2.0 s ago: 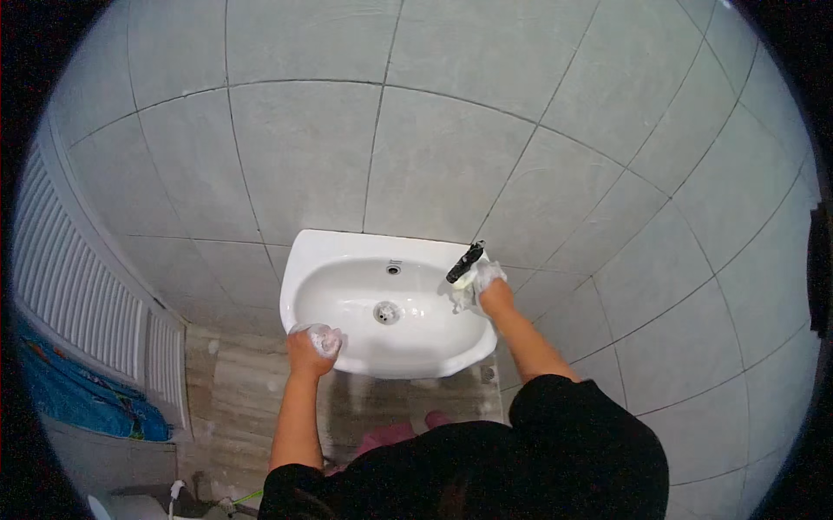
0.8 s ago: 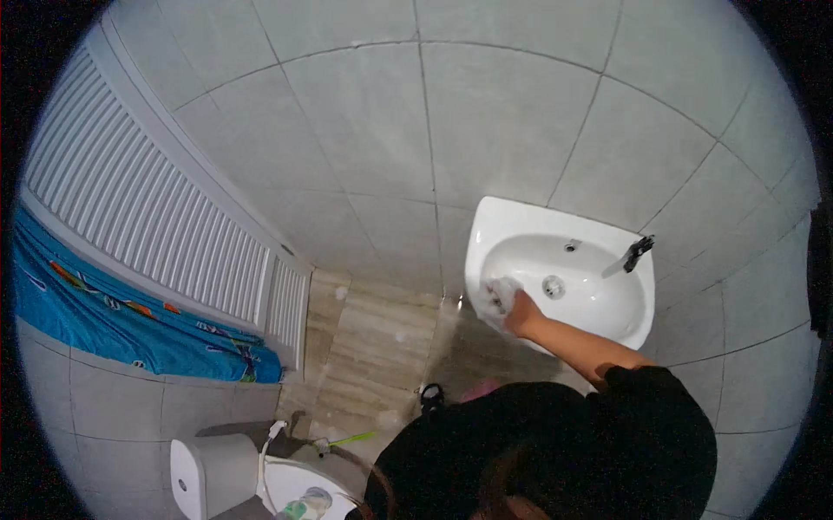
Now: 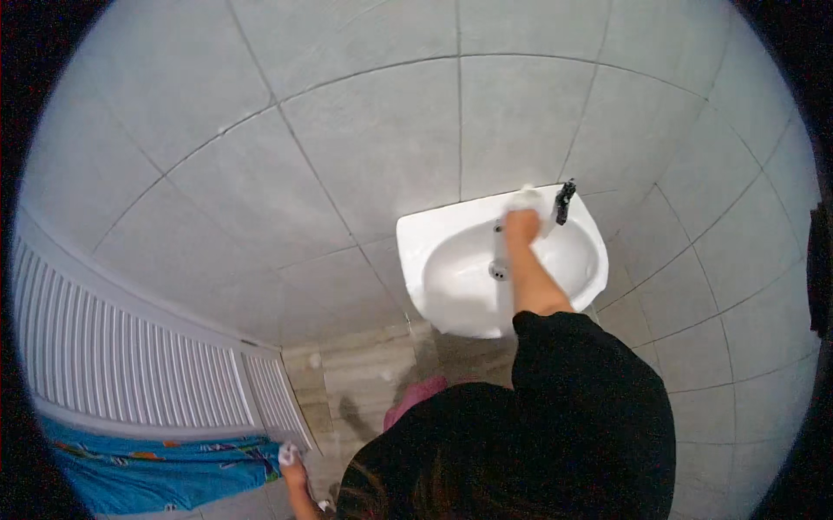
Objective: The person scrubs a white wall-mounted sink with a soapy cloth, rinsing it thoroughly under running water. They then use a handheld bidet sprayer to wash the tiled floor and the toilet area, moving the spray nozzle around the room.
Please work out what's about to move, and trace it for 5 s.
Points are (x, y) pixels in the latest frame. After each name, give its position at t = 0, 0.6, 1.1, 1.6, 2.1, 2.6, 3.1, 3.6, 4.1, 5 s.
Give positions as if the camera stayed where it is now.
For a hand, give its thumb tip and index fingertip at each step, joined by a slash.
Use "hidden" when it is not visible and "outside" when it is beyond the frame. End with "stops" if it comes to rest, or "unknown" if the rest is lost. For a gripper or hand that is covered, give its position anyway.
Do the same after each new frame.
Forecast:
soapy white cloth: (527, 204) (436, 253) (437, 299) (491, 316) (474, 310) (490, 309) (498, 305) (522, 312) (509, 306) (491, 309)
left hand: (294, 448)/(293, 444) (344, 382)/(347, 380) (355, 369)/(359, 365) (382, 349)/(387, 345) (445, 334)/(439, 326) (467, 326)/(452, 324) (482, 333)/(461, 312) (472, 336)/(450, 319) (471, 331)/(450, 321) (499, 337)/(471, 327)
right hand: (507, 212)/(509, 220) (437, 261)/(439, 250) (434, 313)/(435, 290) (480, 324)/(480, 305) (468, 313)/(459, 308) (482, 315)/(481, 312) (489, 308)/(492, 303) (513, 319)/(518, 309) (509, 313)/(515, 305) (505, 318)/(504, 318)

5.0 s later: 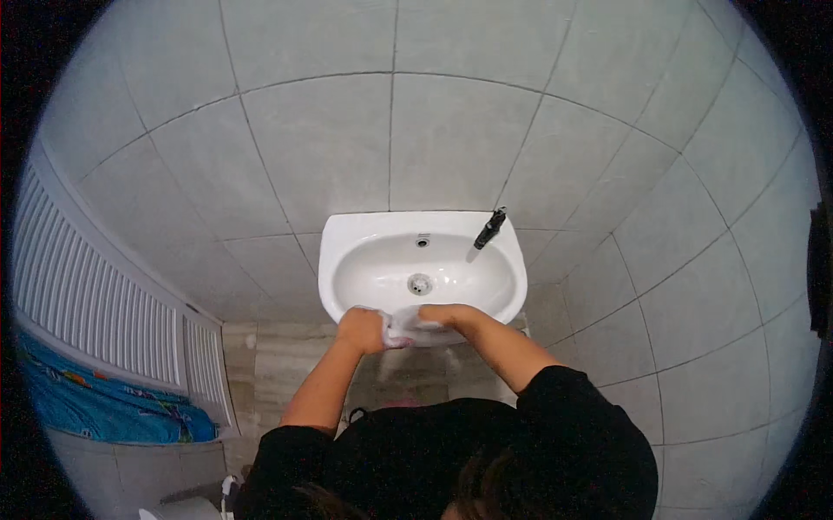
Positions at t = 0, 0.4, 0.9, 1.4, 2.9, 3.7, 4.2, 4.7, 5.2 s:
soapy white cloth: (410, 320) (423, 321) (453, 317) (445, 239) (382, 231) (429, 257) (400, 281) (468, 282) (486, 278)
left hand: (404, 345)/(382, 330) (383, 340)/(374, 333) (406, 351)/(384, 337) (405, 345)/(383, 333) (402, 346)/(382, 336) (392, 345)/(382, 335) (412, 348)/(384, 334) (411, 345)/(382, 330) (405, 344)/(380, 325)
right hand: (421, 331)/(422, 332) (425, 316)/(426, 315) (433, 308)/(435, 307) (430, 245)/(435, 239) (374, 259)/(381, 252) (422, 247)/(415, 251) (400, 284)/(410, 278) (468, 302)/(475, 295) (485, 306)/(487, 297)

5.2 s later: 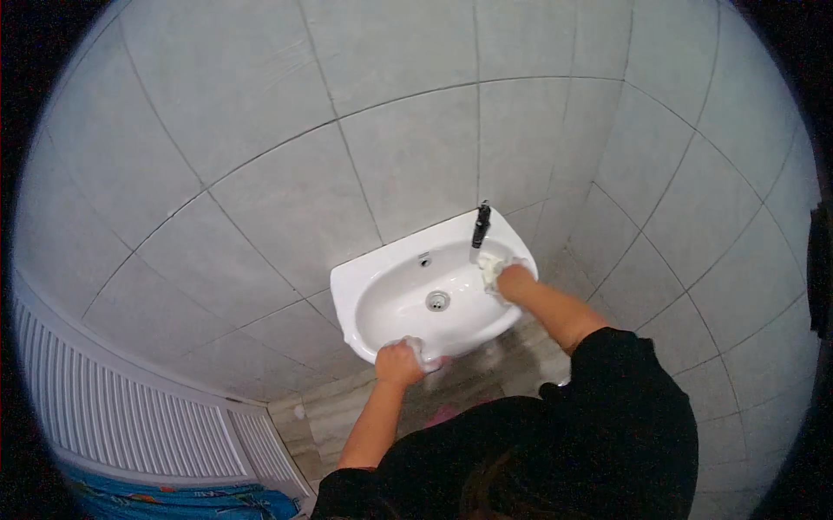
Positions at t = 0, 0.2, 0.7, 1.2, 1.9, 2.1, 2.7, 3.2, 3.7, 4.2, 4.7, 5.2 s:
soapy white cloth: (496, 272) (447, 330) (454, 323) (518, 248) (509, 227) (512, 275) (484, 305) (503, 295) (452, 310) (377, 339) (403, 308) (499, 303)
left hand: (444, 360)/(415, 352) (448, 357)/(419, 344) (442, 359)/(415, 347) (448, 366)/(420, 354) (447, 360)/(420, 348) (447, 363)/(419, 348) (448, 359)/(420, 346) (451, 361)/(423, 342) (425, 308)/(440, 295) (303, 360)/(306, 350) (293, 366)/(297, 359) (356, 346)/(359, 339)
right hand: (505, 298)/(504, 289) (446, 339)/(444, 336) (449, 332)/(452, 324) (508, 250)/(512, 238) (506, 236)/(498, 226) (509, 293)/(510, 288) (479, 316)/(482, 311) (491, 301)/(496, 291) (437, 317)/(430, 294) (366, 349)/(363, 337) (392, 306)/(384, 298) (485, 312)/(494, 305)

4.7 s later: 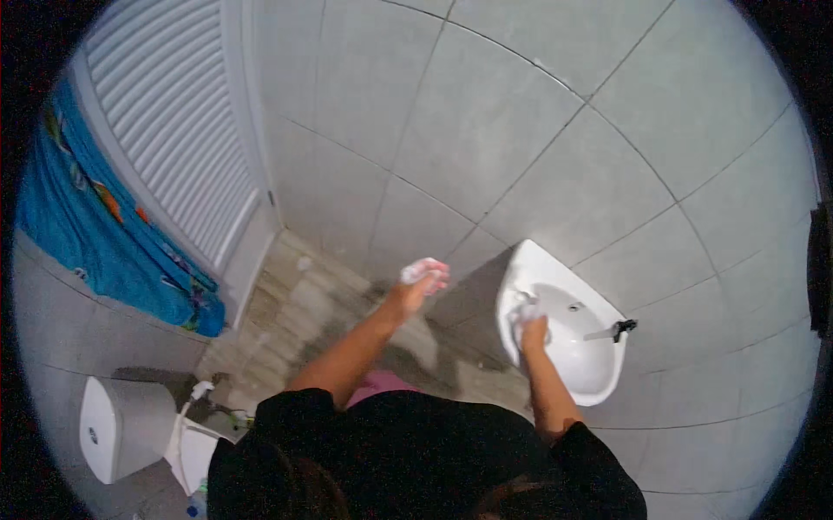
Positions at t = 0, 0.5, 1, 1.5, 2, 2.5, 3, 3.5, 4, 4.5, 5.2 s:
soapy white cloth: (526, 316) (560, 375) (580, 388) (595, 391) (603, 372) (614, 326) (617, 328) (615, 325) (582, 373) (592, 372) (561, 351)
left hand: (438, 272)/(445, 270) (499, 314)/(502, 310) (514, 334)/(507, 328) (517, 331)/(509, 328) (549, 400)/(538, 375) (541, 401)/(536, 372) (537, 400)/(534, 374) (535, 397)/(532, 371) (546, 401)/(532, 376) (550, 404)/(540, 370) (555, 361)/(560, 336)
right hand: (522, 306)/(521, 294) (549, 372)/(554, 372) (566, 379)/(569, 380) (585, 388)/(583, 387) (592, 375)/(595, 371) (608, 330)/(613, 325) (614, 337)/(610, 337) (610, 334)/(605, 334) (572, 381)/(573, 379) (580, 374)/(582, 376) (579, 357)/(568, 344)

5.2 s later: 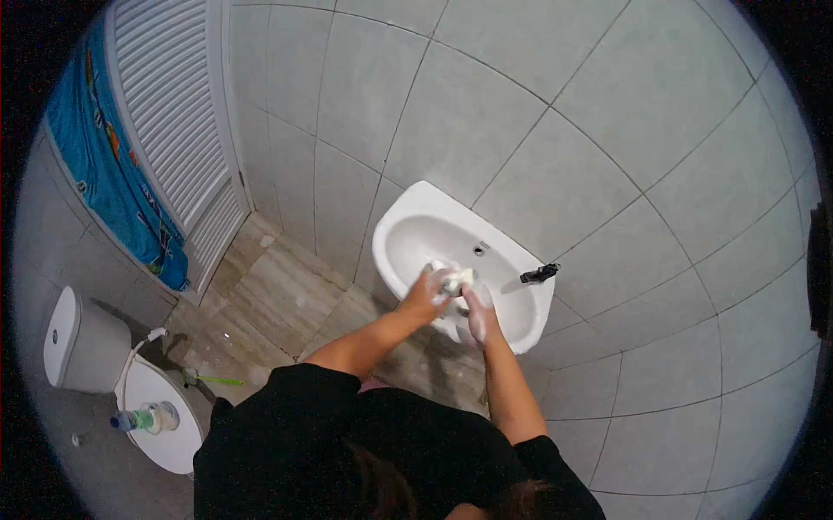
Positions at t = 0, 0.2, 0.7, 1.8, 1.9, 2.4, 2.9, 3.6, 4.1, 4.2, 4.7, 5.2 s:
soapy white cloth: (453, 283) (391, 253) (396, 259) (437, 207) (412, 190) (506, 258) (441, 200) (437, 229) (425, 192) (436, 194) (399, 216) (477, 332)
left hand: (451, 298)/(453, 269) (405, 273)/(409, 256) (405, 275)/(397, 267) (434, 223)/(441, 217) (422, 217)/(427, 207) (500, 276)/(510, 267) (455, 219)/(452, 205) (438, 233)/(440, 223) (399, 229)/(399, 204) (378, 224)/(380, 210) (337, 224)/(342, 220) (360, 245)/(367, 243)
right hand: (468, 287)/(461, 278) (466, 318)/(474, 321) (466, 330)/(479, 342) (480, 338)/(483, 336) (479, 339)/(483, 338) (479, 337)/(484, 344) (479, 338)/(480, 337) (487, 280)/(479, 282) (424, 190)/(435, 177) (428, 201)/(437, 180) (386, 228)/(402, 209) (462, 328)/(480, 335)

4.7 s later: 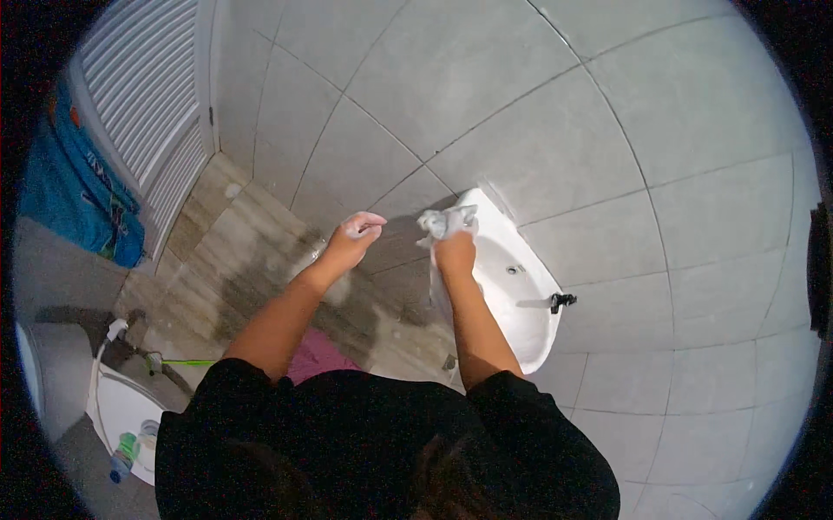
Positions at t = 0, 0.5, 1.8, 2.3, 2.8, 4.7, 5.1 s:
soapy white cloth: (446, 225) (489, 335) (453, 307) (436, 290) (518, 335) (429, 247) (481, 240)
left hand: (378, 229)/(382, 222) (405, 258)/(410, 255) (440, 279)/(430, 274) (431, 274)/(424, 269) (461, 353)/(454, 320) (428, 316)/(429, 289) (418, 321)/(425, 289)
right hand: (430, 236)/(449, 216) (479, 334)/(488, 335) (445, 319)/(447, 318) (436, 293)/(426, 290) (514, 338)/(517, 331) (435, 260)/(436, 261) (475, 252)/(474, 250)

